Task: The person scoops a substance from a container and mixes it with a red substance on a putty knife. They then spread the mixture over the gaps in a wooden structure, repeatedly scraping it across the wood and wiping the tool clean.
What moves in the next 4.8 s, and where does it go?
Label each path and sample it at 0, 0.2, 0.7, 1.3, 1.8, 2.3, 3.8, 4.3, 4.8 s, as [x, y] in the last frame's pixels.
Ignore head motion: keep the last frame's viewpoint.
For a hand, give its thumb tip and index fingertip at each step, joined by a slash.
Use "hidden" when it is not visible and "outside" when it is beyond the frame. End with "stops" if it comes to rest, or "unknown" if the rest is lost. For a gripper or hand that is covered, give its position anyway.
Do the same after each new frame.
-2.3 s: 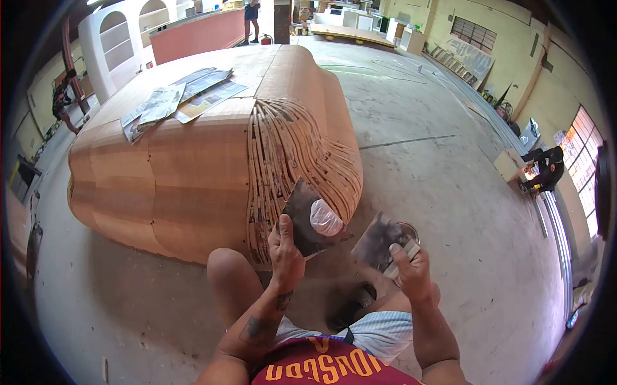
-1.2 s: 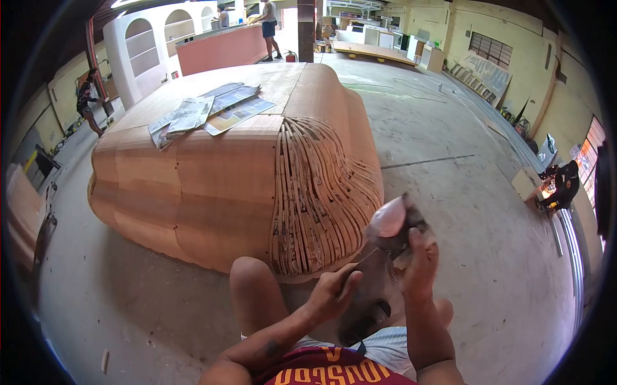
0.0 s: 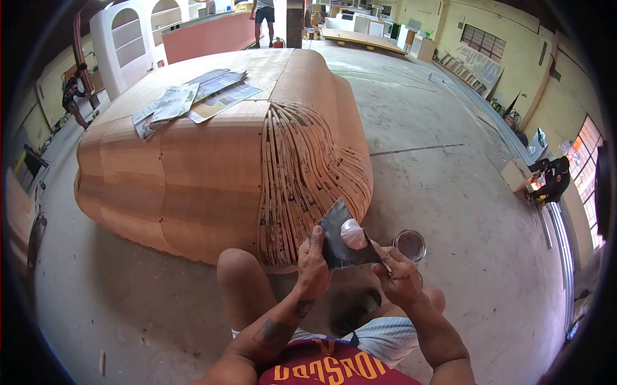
wide metal scraper blade: [342, 238] [337, 235] [329, 227] [327, 231] [328, 231] [320, 227] [351, 253] [325, 263] [344, 240]
putty knife with wooden grip: [378, 254] [377, 256] [352, 244] [340, 241] [361, 230] [363, 241] [403, 236] [361, 274] [398, 277]
left hand: [316, 229]/[336, 227] [312, 229]/[329, 227] [317, 229]/[333, 233] [316, 232]/[332, 240] [303, 229]/[324, 229] [289, 224]/[313, 215] [328, 244]/[345, 248] [301, 253]/[321, 250] [318, 236]/[331, 229]
right hand: [374, 266]/[374, 244] [386, 267]/[384, 252] [372, 260]/[356, 239] [355, 255]/[342, 229] [367, 239]/[352, 213] [359, 252]/[357, 225] [401, 247]/[400, 235] [360, 286]/[363, 264] [401, 284]/[397, 273]

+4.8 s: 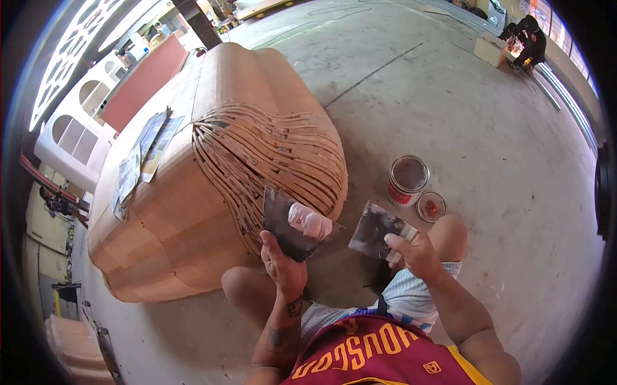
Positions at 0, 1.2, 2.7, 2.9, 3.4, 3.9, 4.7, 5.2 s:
wide metal scraper blade: [296, 224] [275, 230] [167, 136] [169, 135] [180, 128] stops
putty knife with wooden grip: [381, 234] [404, 171] [357, 162] [355, 159] [348, 151] [341, 142] [307, 125] [292, 121]
left hand: [264, 236]/[280, 219] [252, 230]/[250, 229] [158, 137]/[156, 140] [164, 138]/[155, 138] [166, 127]/[169, 132] [163, 131]/[169, 130] [166, 128]/[173, 128] [169, 131]/[174, 131]
right hand: [386, 241]/[380, 229] [415, 165]/[402, 159] [359, 161]/[357, 163] [356, 156]/[354, 158] [350, 150]/[347, 150] [339, 139]/[337, 140] [307, 132]/[310, 129] [289, 123]/[292, 125]

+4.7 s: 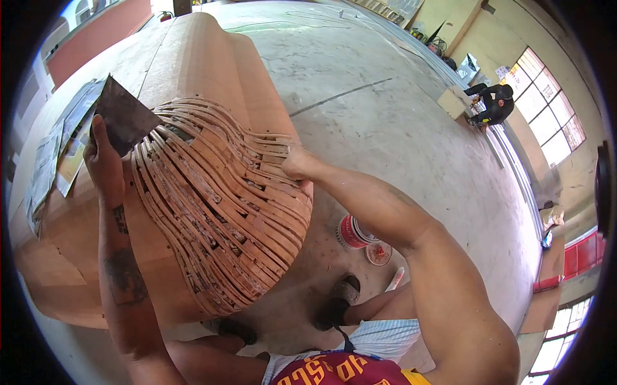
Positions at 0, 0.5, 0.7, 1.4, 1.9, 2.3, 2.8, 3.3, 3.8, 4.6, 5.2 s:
wide metal scraper blade: [123, 116] [123, 115] [127, 135] [324, 300] [326, 322] [189, 255] [190, 209] [189, 219] [183, 213] [257, 206] [317, 238]
putty knife with wooden grip: [288, 156] [279, 151] [288, 141] [389, 320] [361, 294] [366, 212] [327, 193] [325, 190] [323, 193] [351, 215] [343, 243]
left hand: [98, 119]/[107, 118] [101, 122]/[109, 122] [109, 154]/[100, 143] [280, 316]/[313, 280] [272, 341]/[301, 304] [168, 262]/[170, 234] [188, 215]/[184, 190] [185, 216]/[187, 191] [182, 216]/[176, 193] [230, 221]/[229, 211] [301, 250]/[299, 241]
right hand: [287, 167]/[288, 161] [276, 154]/[276, 156] [292, 141]/[272, 128] [394, 327]/[403, 328] [361, 304]/[358, 293] [368, 213]/[363, 203] [330, 193]/[325, 194] [328, 194]/[324, 189] [324, 195]/[323, 196] [363, 210]/[347, 202] [349, 240]/[337, 225]

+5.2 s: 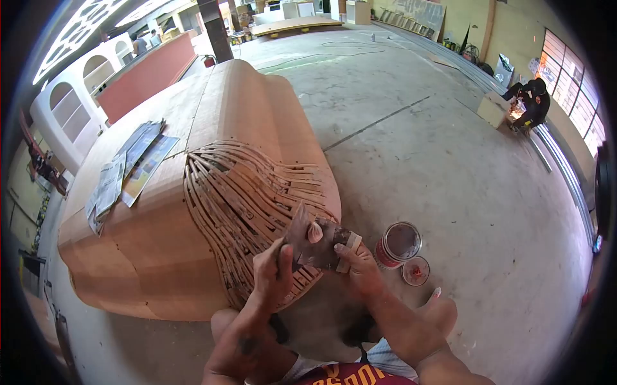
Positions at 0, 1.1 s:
wide metal scraper blade: [305, 239] [162, 170]
putty knife with wooden grip: [335, 247] [328, 176]
left hand: [288, 246]/[292, 242] [156, 182]/[144, 166]
right hand: [339, 245]/[330, 233] [330, 180]/[332, 176]

